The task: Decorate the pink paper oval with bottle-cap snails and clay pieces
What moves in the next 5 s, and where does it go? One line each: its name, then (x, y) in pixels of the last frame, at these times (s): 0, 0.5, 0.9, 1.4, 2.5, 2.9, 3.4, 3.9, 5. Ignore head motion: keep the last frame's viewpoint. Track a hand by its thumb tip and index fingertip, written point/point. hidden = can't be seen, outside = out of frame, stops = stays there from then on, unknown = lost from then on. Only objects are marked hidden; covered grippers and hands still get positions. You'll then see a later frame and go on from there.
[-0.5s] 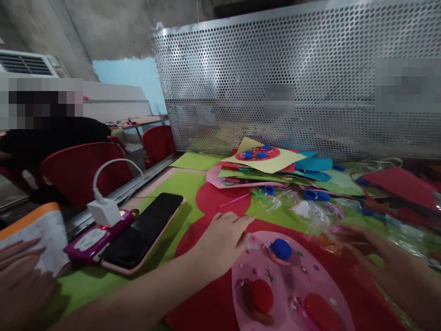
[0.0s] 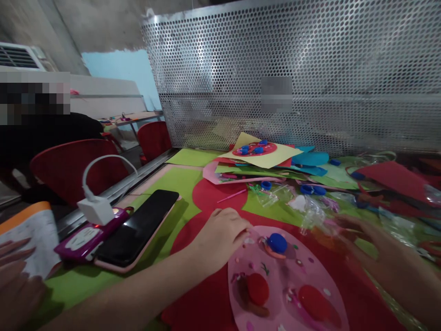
left hand: (247, 233)/(252, 228) (248, 230)/(258, 218) (256, 236)/(265, 217) (262, 234)/(268, 214) (258, 228)/(270, 212) (261, 228)/(268, 211) (258, 227)/(268, 211) (258, 226)/(270, 208) (244, 231)/(277, 208)
right hand: (342, 236)/(333, 221) (342, 238)/(331, 221) (338, 244)/(326, 225) (332, 244)/(324, 225) (333, 246)/(324, 227) (334, 247)/(323, 227) stops

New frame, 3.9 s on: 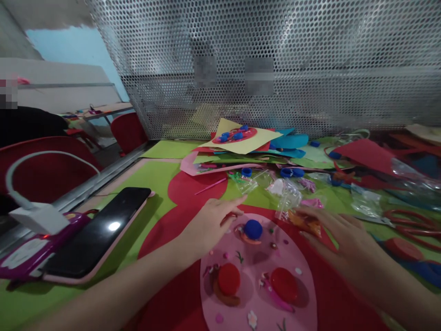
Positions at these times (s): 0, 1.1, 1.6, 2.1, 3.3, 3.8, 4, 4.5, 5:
left hand: (233, 216)/(246, 196) (219, 223)/(250, 196) (218, 224)/(245, 192) (221, 218)/(237, 189) (222, 219)/(241, 189) (219, 223)/(240, 190) (219, 221)/(232, 184) (222, 227)/(236, 189) (223, 228)/(236, 188)
right hand: (307, 231)/(297, 212) (307, 230)/(298, 213) (307, 229)/(298, 213) (309, 230)/(298, 214) (309, 228)/(300, 211) (308, 228)/(301, 209) (307, 229)/(300, 210) (304, 232)/(298, 212) (300, 236)/(291, 219)

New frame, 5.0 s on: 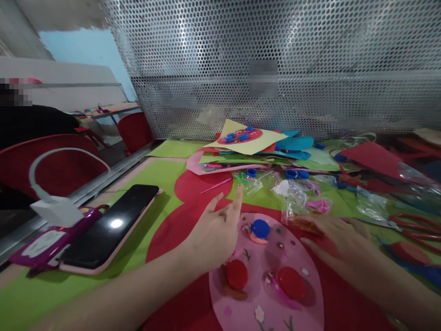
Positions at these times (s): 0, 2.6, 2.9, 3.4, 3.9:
clear plastic bag of orange clay: (301, 219) (301, 219) (301, 219) (307, 218) (296, 200)
right hand: (306, 236)/(296, 220) (307, 236)/(295, 224) (313, 231)/(300, 219) (310, 229)/(307, 208) (311, 213)/(314, 192)

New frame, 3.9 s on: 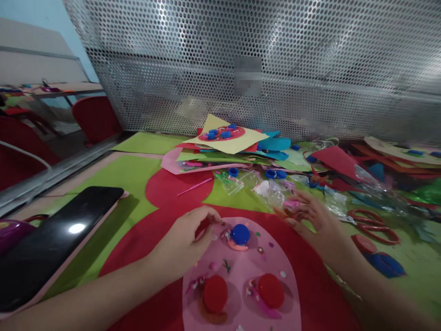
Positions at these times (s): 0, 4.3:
clear plastic bag of white clay: (262, 188) (290, 220)
clear plastic bag of orange clay: (276, 202) (257, 206)
right hand: (289, 215)/(292, 193) (289, 227)/(294, 241)

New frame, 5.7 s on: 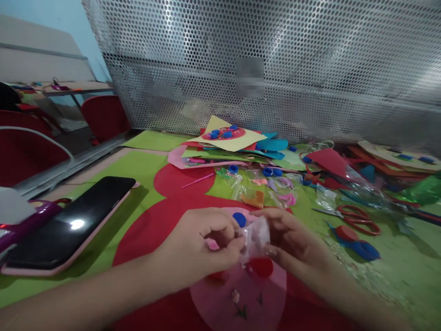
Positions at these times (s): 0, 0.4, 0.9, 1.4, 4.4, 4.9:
clear plastic bag of white clay: (256, 239) (267, 230) (270, 240) (262, 254) (216, 194) (216, 195)
left hand: (236, 240)/(218, 254) (233, 226)/(236, 224) (232, 230)/(246, 239) (238, 247)/(252, 256) (212, 191)/(212, 197) (212, 193)/(211, 198)
right hand: (268, 243)/(260, 216) (270, 238)/(269, 226) (273, 235)/(268, 248) (260, 243)/(267, 265) unknown

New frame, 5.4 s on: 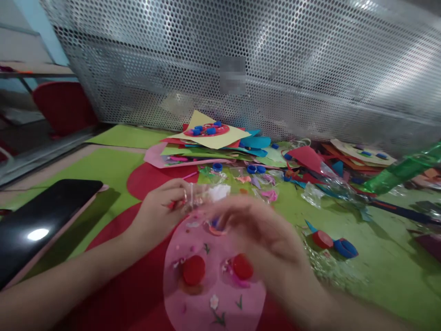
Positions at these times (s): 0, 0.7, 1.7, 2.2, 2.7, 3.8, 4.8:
clear plastic bag of white clay: (210, 194) (227, 219) (248, 204) (247, 203) (239, 219) (229, 230) (226, 245)
left hand: (200, 200)/(204, 195) (211, 229)/(217, 230) unknown
right hand: (236, 209)/(229, 192) (229, 220)/(232, 230) (251, 201)/(253, 215) (252, 197)/(254, 210) (245, 207)/(248, 230) (237, 220)/(240, 243) (233, 234)/(246, 258)

